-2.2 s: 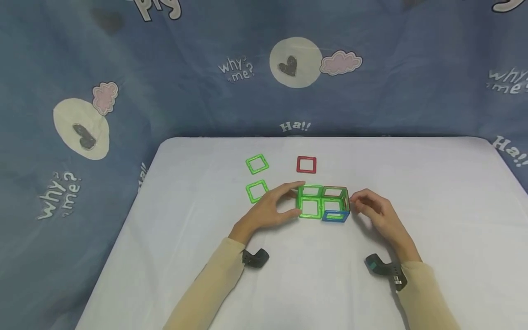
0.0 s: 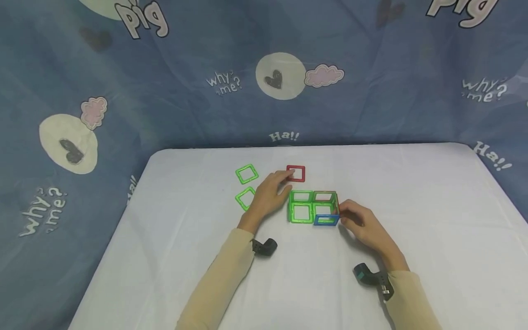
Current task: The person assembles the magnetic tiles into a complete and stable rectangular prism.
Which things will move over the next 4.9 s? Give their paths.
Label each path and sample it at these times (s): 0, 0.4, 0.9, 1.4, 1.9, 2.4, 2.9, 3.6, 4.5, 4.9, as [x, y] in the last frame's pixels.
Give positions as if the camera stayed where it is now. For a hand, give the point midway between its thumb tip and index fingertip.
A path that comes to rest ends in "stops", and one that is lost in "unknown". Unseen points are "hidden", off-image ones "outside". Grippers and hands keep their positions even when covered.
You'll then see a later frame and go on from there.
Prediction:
red and green square magnetic tile: [295, 173] [295, 177] [292, 182] [290, 179] [280, 174] [283, 171] [284, 171] [293, 182] [296, 194] [296, 195]
left hand: [284, 179] [285, 184] [286, 185] [284, 183] [269, 169] [269, 173] [269, 172] [276, 184] [280, 191] [280, 192]

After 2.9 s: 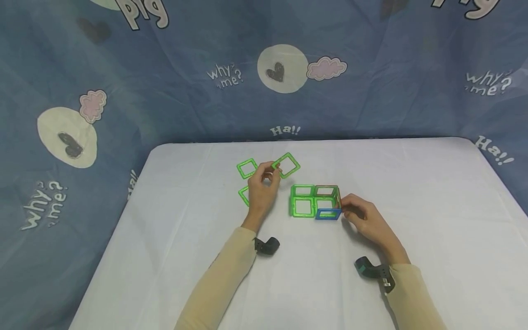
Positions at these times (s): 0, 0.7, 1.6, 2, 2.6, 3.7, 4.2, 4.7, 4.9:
red and green square magnetic tile: [286, 166] [295, 177] [299, 188] [299, 189] [301, 194] [304, 205] [306, 207] stops
left hand: [270, 167] [278, 178] [282, 186] [282, 187] [284, 188] [289, 196] [291, 198] stops

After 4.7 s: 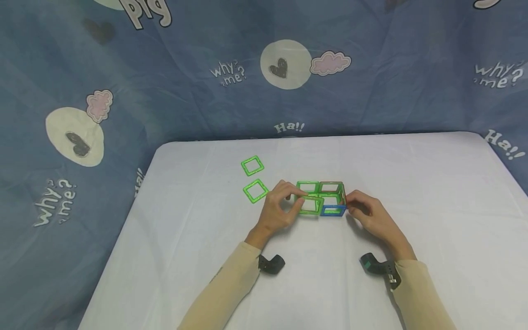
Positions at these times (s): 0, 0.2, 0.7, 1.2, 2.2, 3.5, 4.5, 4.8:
left hand: [297, 197] [297, 198] [297, 201] [297, 206] [300, 207] [301, 205] [280, 184] [269, 182]

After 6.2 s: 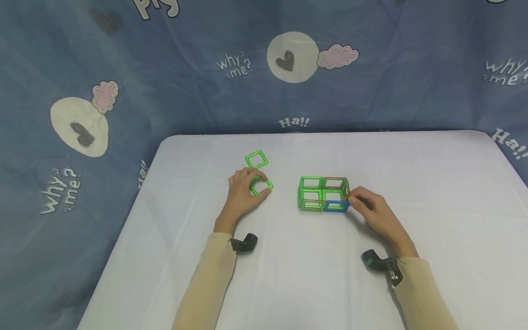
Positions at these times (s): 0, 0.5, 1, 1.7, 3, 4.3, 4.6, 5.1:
green square magnetic tile: [261, 186] [262, 184] [266, 180] [287, 181] [315, 184] [333, 185] [336, 187] [338, 188]
left hand: [260, 184] [263, 183] [265, 182] [285, 186] [313, 194] [330, 195] [333, 195] [334, 197]

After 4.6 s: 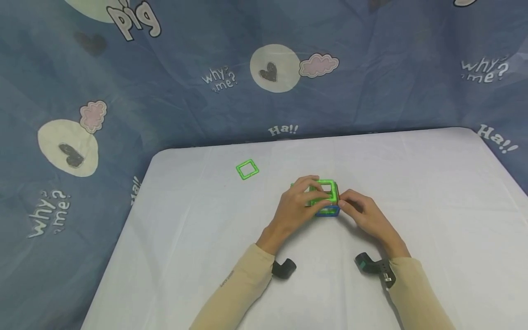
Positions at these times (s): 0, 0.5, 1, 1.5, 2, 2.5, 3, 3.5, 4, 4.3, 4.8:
left hand: [321, 200] [323, 201] [324, 203] [323, 203] [323, 204] [301, 177] [242, 165] [241, 173] [241, 178] [241, 179] [248, 176]

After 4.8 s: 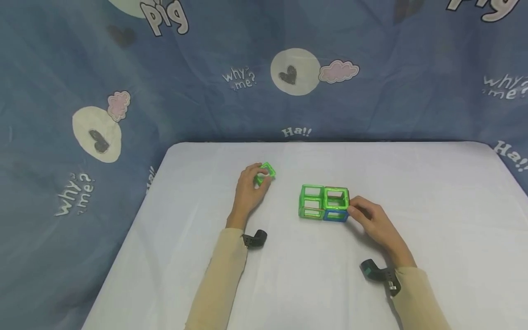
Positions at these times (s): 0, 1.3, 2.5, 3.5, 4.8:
green square magnetic tile: [265, 174] [296, 178] [316, 192] stops
left hand: [261, 175] [292, 183] [313, 195] [313, 197] [309, 205]

